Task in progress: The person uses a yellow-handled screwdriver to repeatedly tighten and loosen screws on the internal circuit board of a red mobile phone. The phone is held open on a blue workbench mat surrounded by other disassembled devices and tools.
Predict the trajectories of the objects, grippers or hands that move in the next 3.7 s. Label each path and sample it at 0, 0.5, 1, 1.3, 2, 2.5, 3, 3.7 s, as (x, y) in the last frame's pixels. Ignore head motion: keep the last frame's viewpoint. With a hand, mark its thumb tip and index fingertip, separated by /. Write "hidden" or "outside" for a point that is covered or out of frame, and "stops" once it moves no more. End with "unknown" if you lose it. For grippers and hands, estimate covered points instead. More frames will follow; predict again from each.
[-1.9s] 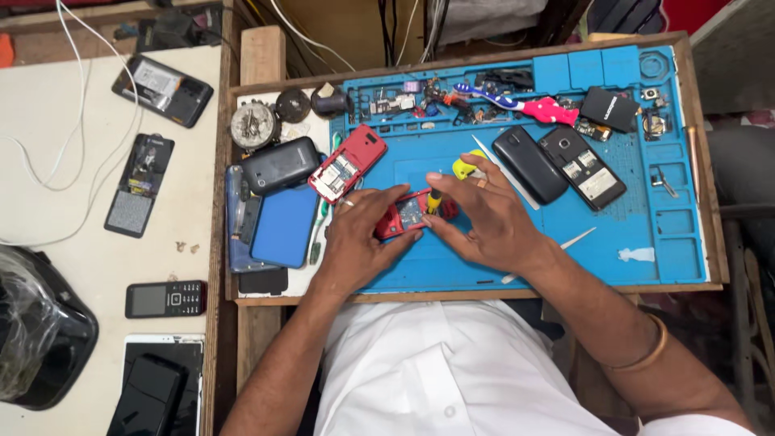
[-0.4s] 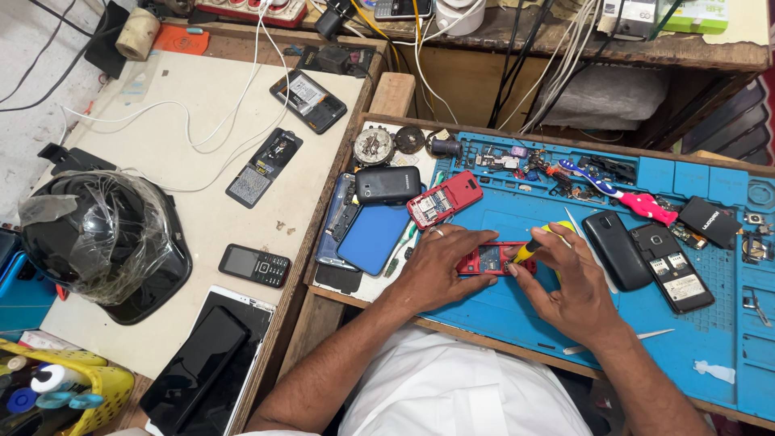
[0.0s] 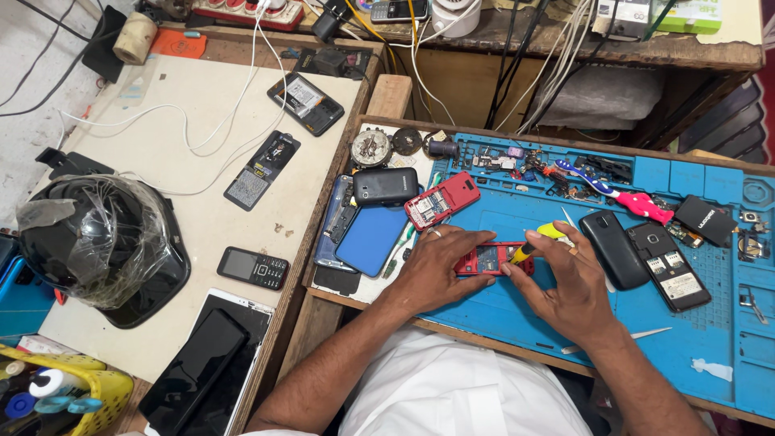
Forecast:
right hand: (506, 272)/(529, 237) (507, 273)/(525, 237) (506, 271)/(530, 239) (507, 273)/(527, 238) (507, 272)/(528, 238) (507, 273)/(528, 237) (508, 277)/(525, 243) (507, 279)/(513, 255)

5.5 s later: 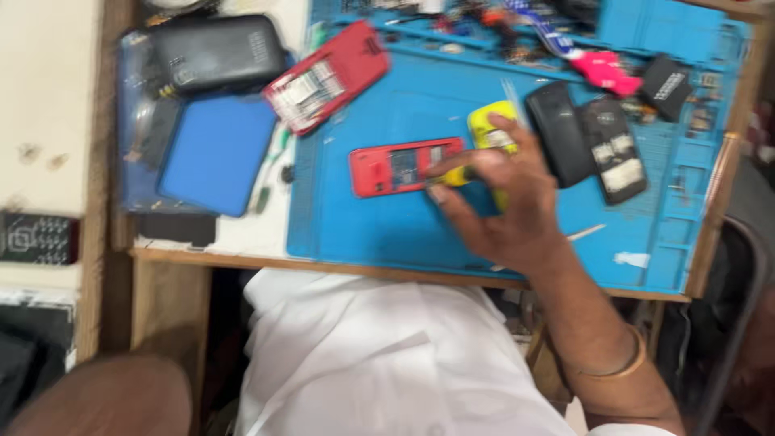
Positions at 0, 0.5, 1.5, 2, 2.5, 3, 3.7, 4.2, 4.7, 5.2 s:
red mobile phone: (407, 167) (407, 167) (396, 190) (391, 195) (388, 190) stops
yellow-handled screwdriver: (457, 176) (440, 185) (436, 183) (483, 165) (453, 173) (453, 172) (449, 172) (443, 187) stops
left hand: outside outside (394, 232)/(391, 175) (381, 230)/(377, 156) stops
right hand: (435, 192)/(474, 163) (422, 197)/(460, 170) (420, 204)/(460, 161) (453, 192)/(511, 131) (437, 197)/(480, 133) (438, 195)/(479, 133) (436, 194)/(478, 133) (422, 206)/(465, 168) (425, 209)/(454, 179) (420, 205)/(464, 170)

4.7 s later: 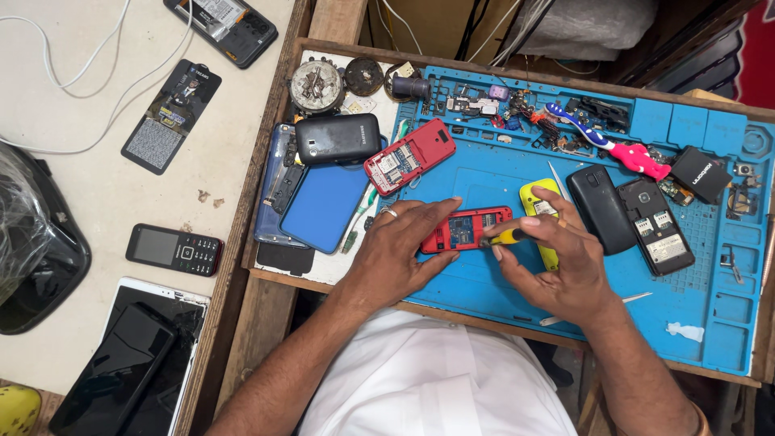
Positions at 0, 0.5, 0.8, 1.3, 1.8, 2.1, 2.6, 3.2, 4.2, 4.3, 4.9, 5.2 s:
yellow-handled screwdriver: (509, 236) (511, 233) (513, 234) (515, 230) (512, 235) (514, 229) (516, 230) (511, 228) (582, 197) (584, 197) (589, 196) (591, 196)
right hand: (496, 251)/(522, 224) (492, 247)/(530, 218) (497, 248)/(530, 220) (496, 245)/(534, 213) (497, 249)/(527, 220) (497, 242)/(535, 209) (492, 244)/(534, 213) (497, 245)/(543, 203) (550, 209)/(641, 172) (551, 209)/(643, 171) (556, 206)/(653, 169) (558, 208)/(656, 170)

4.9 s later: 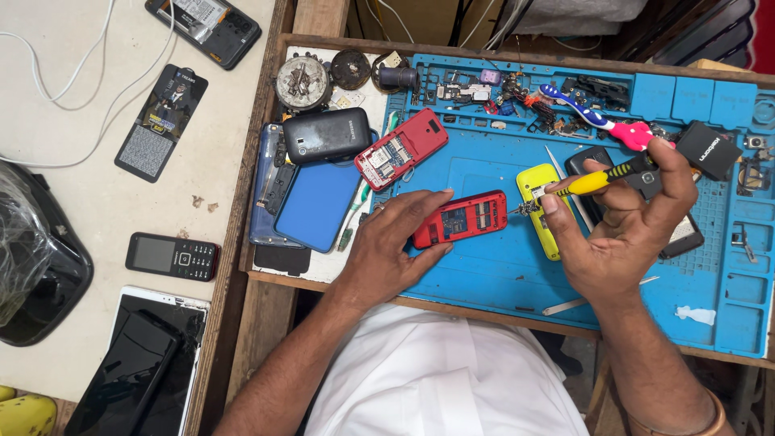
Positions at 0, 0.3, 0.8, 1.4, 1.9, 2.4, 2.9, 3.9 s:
red mobile phone: (459, 219) (458, 219) (456, 215) (445, 218) (437, 199) (454, 221) (466, 217) (465, 220)
yellow-handled screwdriver: (587, 183) (590, 182) (602, 181) (601, 182) (585, 191) (534, 209) (520, 220) (516, 220)
left hand: (450, 251)/(448, 193) (448, 248)/(446, 193) (440, 248)/(461, 229) (432, 238)/(429, 196) (401, 195)/(401, 154) (404, 204)/(422, 164) (431, 231)/(434, 181) (431, 226)/(433, 182)
right hand: (554, 195)/(653, 152) (557, 196)/(656, 152) (567, 196)/(676, 150) (566, 199)/(656, 151) (554, 204)/(579, 174) (503, 227)/(506, 197) (495, 234)/(502, 215) (491, 238)/(498, 218)

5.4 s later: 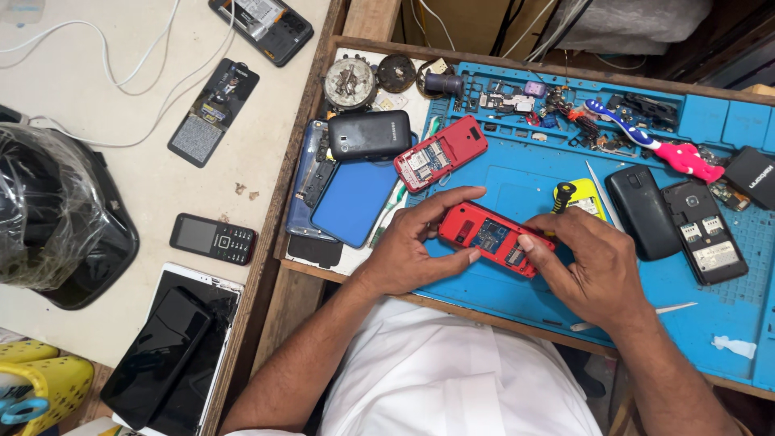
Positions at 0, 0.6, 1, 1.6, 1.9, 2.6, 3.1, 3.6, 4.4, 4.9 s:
red mobile phone: (495, 240) (490, 229) stops
yellow-handled screwdriver: (558, 208) (617, 199) (605, 203) (557, 218) (551, 218) (539, 232) (532, 237) (530, 239) (532, 238) (526, 245)
left hand: (475, 258)/(479, 191) (483, 255)/(470, 217) (480, 249)/(476, 207) stops
right hand: (523, 240)/(532, 223) (595, 209)/(611, 186) (583, 215)/(670, 175) (543, 232)/(590, 185) (538, 231)/(581, 187) (526, 243)/(556, 212) (516, 245)/(548, 225) (518, 247)/(541, 229) (511, 244)/(545, 224) (515, 251)/(535, 232)

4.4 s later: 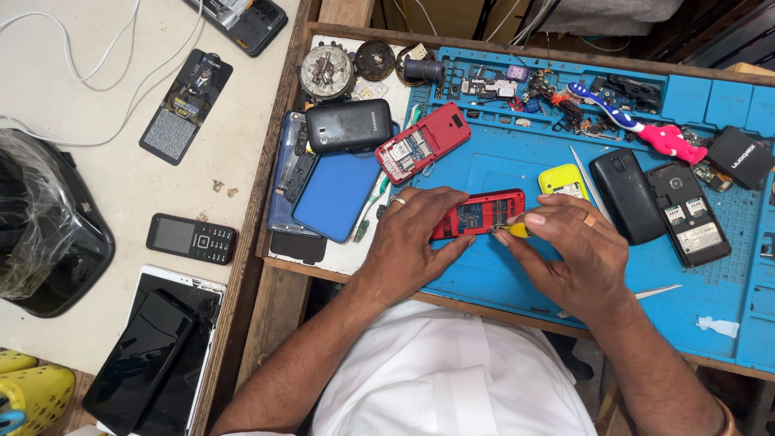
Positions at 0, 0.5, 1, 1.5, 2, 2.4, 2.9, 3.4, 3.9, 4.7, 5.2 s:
yellow-handled screwdriver: (519, 229) (514, 236) (520, 229) (527, 222) (526, 226) (533, 220) (529, 226) (532, 224) (521, 227) (535, 218) (543, 214)
right hand: (499, 235)/(532, 215) (503, 243)/(522, 224) (507, 237)/(536, 218) (506, 231)/(548, 206) (506, 238)/(546, 211) (525, 225)/(555, 199) (513, 234)/(547, 209) (522, 232)/(569, 200) (511, 235)/(550, 217) (526, 227)/(574, 206) (537, 222)/(589, 195)

